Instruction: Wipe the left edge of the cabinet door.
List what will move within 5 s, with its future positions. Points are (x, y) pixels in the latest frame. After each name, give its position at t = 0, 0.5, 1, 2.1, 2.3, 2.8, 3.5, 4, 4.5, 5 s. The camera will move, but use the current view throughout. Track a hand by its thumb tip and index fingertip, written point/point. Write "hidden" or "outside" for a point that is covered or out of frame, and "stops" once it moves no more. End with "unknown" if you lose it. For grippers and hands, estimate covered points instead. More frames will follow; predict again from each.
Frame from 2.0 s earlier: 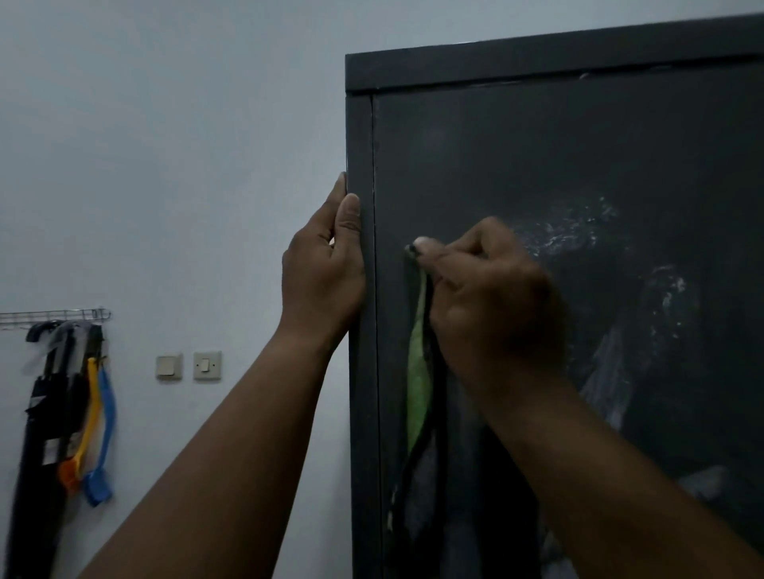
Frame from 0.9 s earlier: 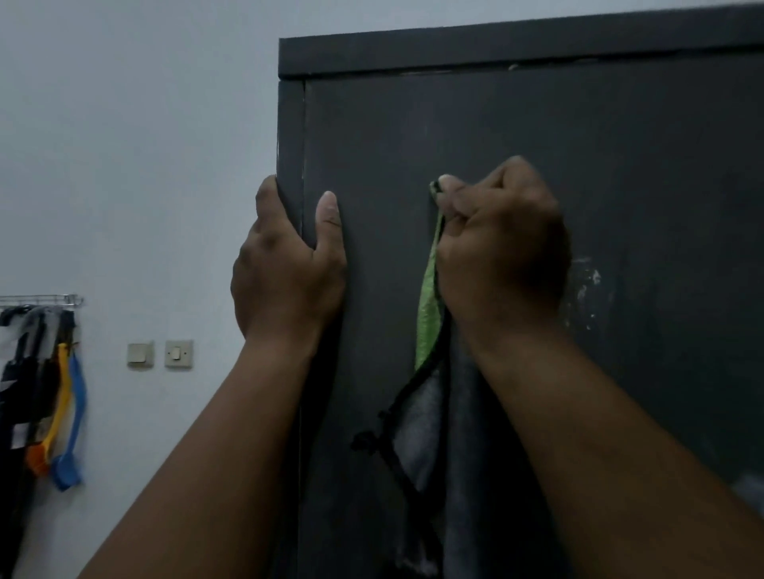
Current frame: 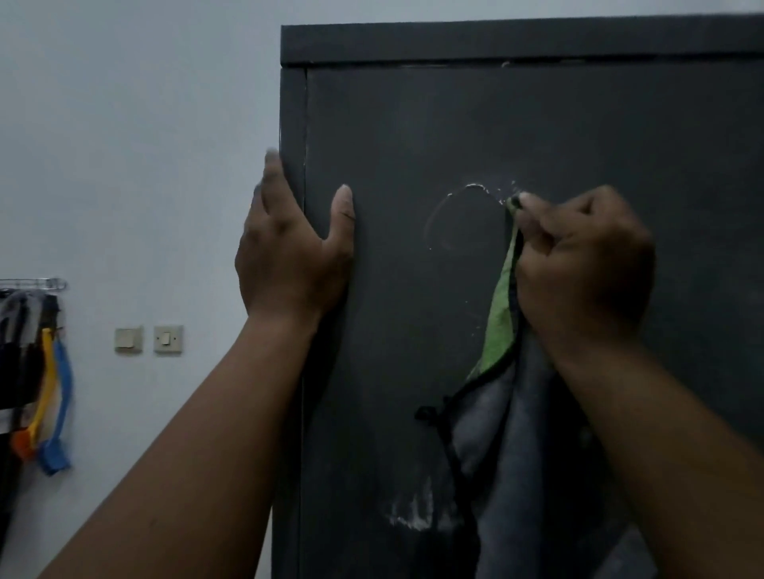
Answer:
green and gray cleaning cloth: (513, 412) (498, 413) (446, 462) (510, 494) (565, 468) (608, 462) (612, 498) (637, 511) (698, 518) outside
left hand: (341, 185)/(272, 143) (360, 209)/(324, 139) (359, 215)/(325, 149) (374, 237)/(344, 168) (427, 242)/(397, 173) (473, 241)/(448, 173) (475, 243)/(447, 176) (490, 250)/(462, 182) (553, 257)/(528, 193) (649, 271)/(627, 201)
right hand: (534, 194)/(539, 225) (527, 198)/(535, 235) (473, 250)/(475, 265) (535, 300)/(528, 277) (572, 240)/(566, 236) (592, 237)/(576, 252) (581, 295)/(561, 286) (592, 309)/(572, 297) (662, 304)/(643, 294) (741, 284)/(720, 285)

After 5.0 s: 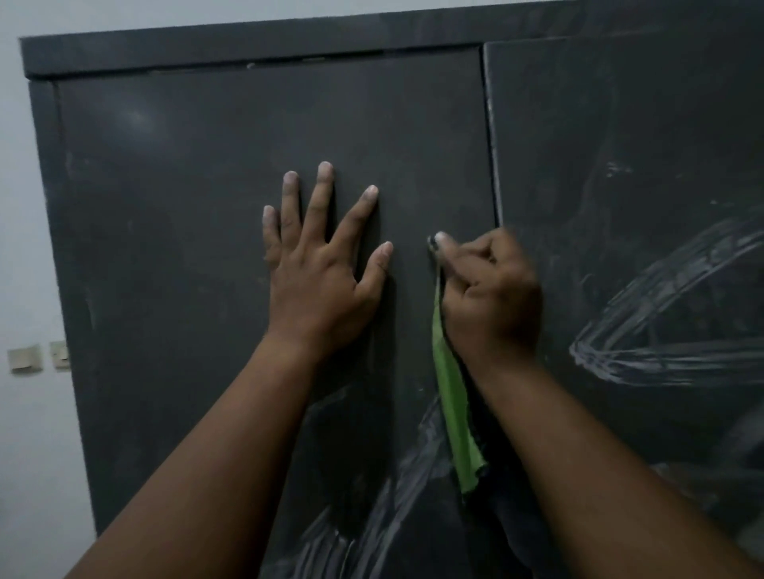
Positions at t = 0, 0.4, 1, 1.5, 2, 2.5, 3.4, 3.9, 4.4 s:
green and gray cleaning cloth: (473, 424) (488, 418) (491, 440) (549, 442) (560, 443) (566, 422) (565, 393) (605, 383) (604, 368)
left hand: (384, 246)/(366, 186) (418, 242)/(400, 181) (423, 242)/(403, 181) (454, 241)/(435, 181) (495, 215)/(465, 159) (493, 207)/(467, 152) (492, 207)/(470, 153) (510, 212)/(475, 150) (530, 198)/(510, 140)
right hand: (451, 249)/(446, 251) (476, 225)/(475, 237) (503, 269)/(492, 256) (544, 271)/(535, 249) (534, 291)/(530, 268) (540, 272)/(538, 253) (523, 233)/(517, 221) (567, 222)/(564, 207) (571, 208)/(565, 193)

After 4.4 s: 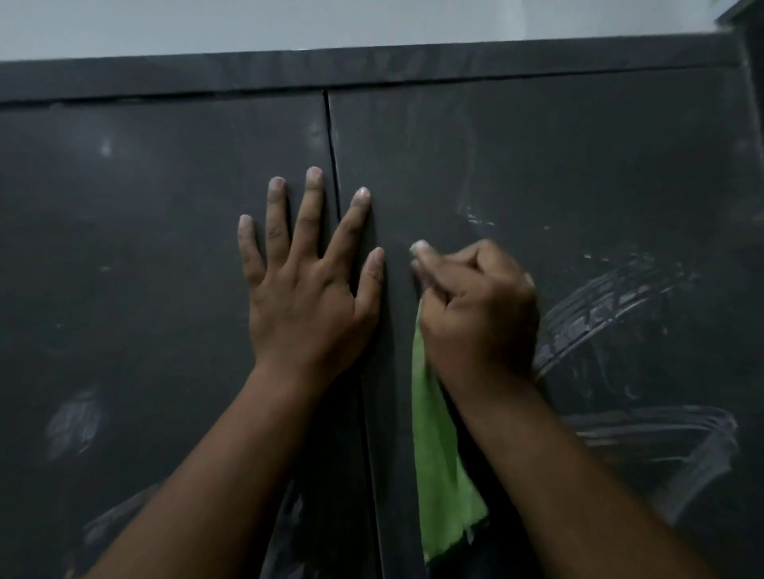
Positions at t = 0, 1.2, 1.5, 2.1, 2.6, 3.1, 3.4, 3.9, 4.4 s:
green and gray cleaning cloth: (454, 460) (500, 454) (521, 334) (524, 430) (571, 456) (606, 452) (597, 487) (612, 492) (647, 513)
left hand: (376, 253)/(353, 189) (409, 253)/(385, 188) (415, 258)/(389, 193) (417, 264)/(390, 201) (457, 285)/(432, 220) (464, 287)/(442, 222) (480, 283)/(460, 218) (490, 288)/(472, 223) (499, 289)/(477, 223)
right hand: (421, 264)/(414, 248) (460, 272)/(453, 260) (492, 125)/(487, 126) (507, 220)/(502, 218) (541, 241)/(538, 238) (573, 234)/(570, 230) (558, 283)/(557, 271) (588, 292)/(587, 282) (616, 312)/(617, 299)

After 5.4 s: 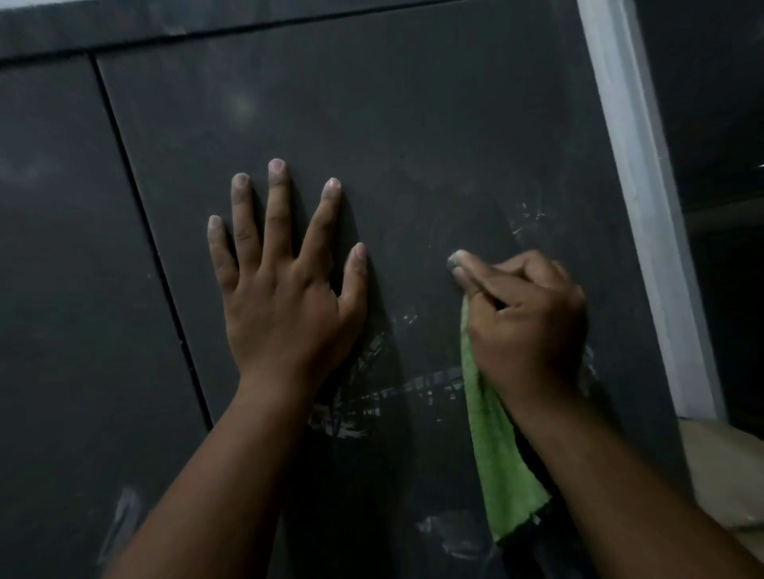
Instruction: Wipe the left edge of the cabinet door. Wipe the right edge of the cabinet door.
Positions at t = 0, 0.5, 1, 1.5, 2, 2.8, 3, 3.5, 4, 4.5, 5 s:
green and gray cleaning cloth: (511, 460) (522, 486) outside (671, 492) (519, 376) (616, 427) (567, 395) (612, 398) (627, 414) (638, 413) (673, 457)
left hand: (357, 249)/(323, 182) (359, 255)/(330, 188) (512, 357)/(493, 324) (565, 286)/(565, 270) (461, 168)/(450, 165) (550, 260)/(549, 256) (501, 224)/(500, 216) (529, 232)/(531, 226) (567, 246)/(560, 243) (580, 248)/(582, 239) (592, 290)/(595, 285)
right hand: (458, 267)/(459, 253) (488, 283)/(496, 269) (511, 366)/(513, 349) (590, 307)/(568, 269) (592, 223)/(626, 175) (605, 236)/(628, 205) (611, 237)/(627, 210) (611, 242)/(623, 216) (617, 249)/(621, 224) (629, 245)/(623, 222) (623, 253)/(615, 228)

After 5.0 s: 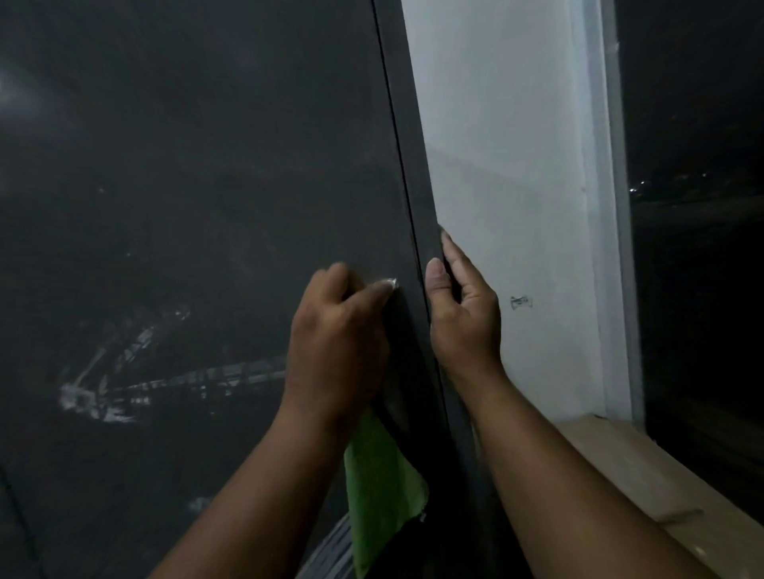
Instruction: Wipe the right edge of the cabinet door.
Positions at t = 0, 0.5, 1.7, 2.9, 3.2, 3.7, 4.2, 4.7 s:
green and gray cleaning cloth: (392, 472) (391, 498) (383, 474) (239, 457) (243, 532) (234, 544) (172, 523) (149, 517)
left hand: (375, 300)/(379, 295) (404, 313)/(402, 312) (354, 321)/(362, 300) (202, 278)/(211, 258) (245, 348)/(240, 347) (230, 370)/(233, 355) (171, 336)/(173, 315) (152, 323)/(157, 312)
right hand: (434, 262)/(441, 233) (441, 277)/(441, 250) (439, 301)/(451, 271) (327, 284)/(339, 214) (325, 285)/(334, 214) (317, 286)/(316, 215) (258, 292)/(250, 221) (252, 295)/(243, 228)

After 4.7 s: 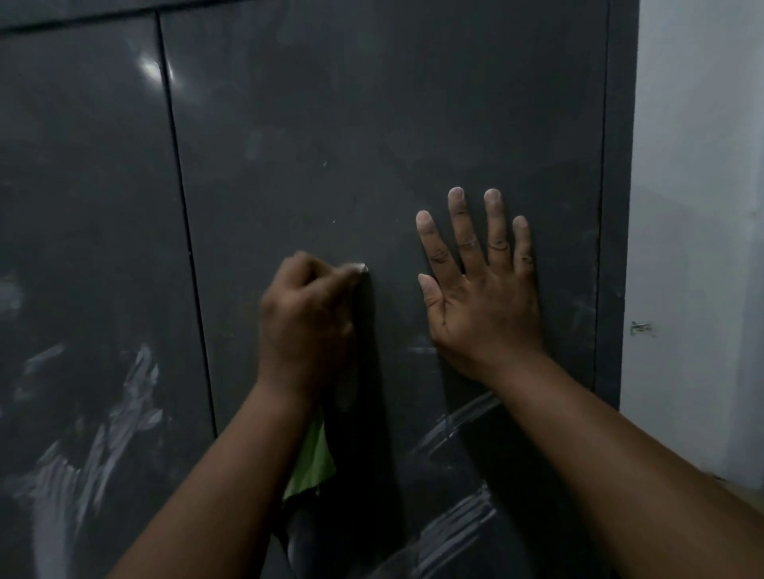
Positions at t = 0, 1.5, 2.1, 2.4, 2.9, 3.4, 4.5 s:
green and gray cleaning cloth: (332, 448) (219, 447) (175, 490) (208, 483) (256, 457) (260, 453) (249, 451)
left hand: (347, 284)/(350, 275) (252, 295)/(254, 277) (218, 319)/(222, 308) (174, 258)/(183, 241) (203, 253)/(180, 197) (210, 260)/(178, 203) (203, 259)/(177, 204)
right hand: (428, 274)/(435, 211) (335, 281)/(357, 219) (230, 353)/(244, 321) (247, 296)/(259, 273) (272, 295)/(270, 294) (271, 291)/(270, 287) (248, 276)/(247, 268)

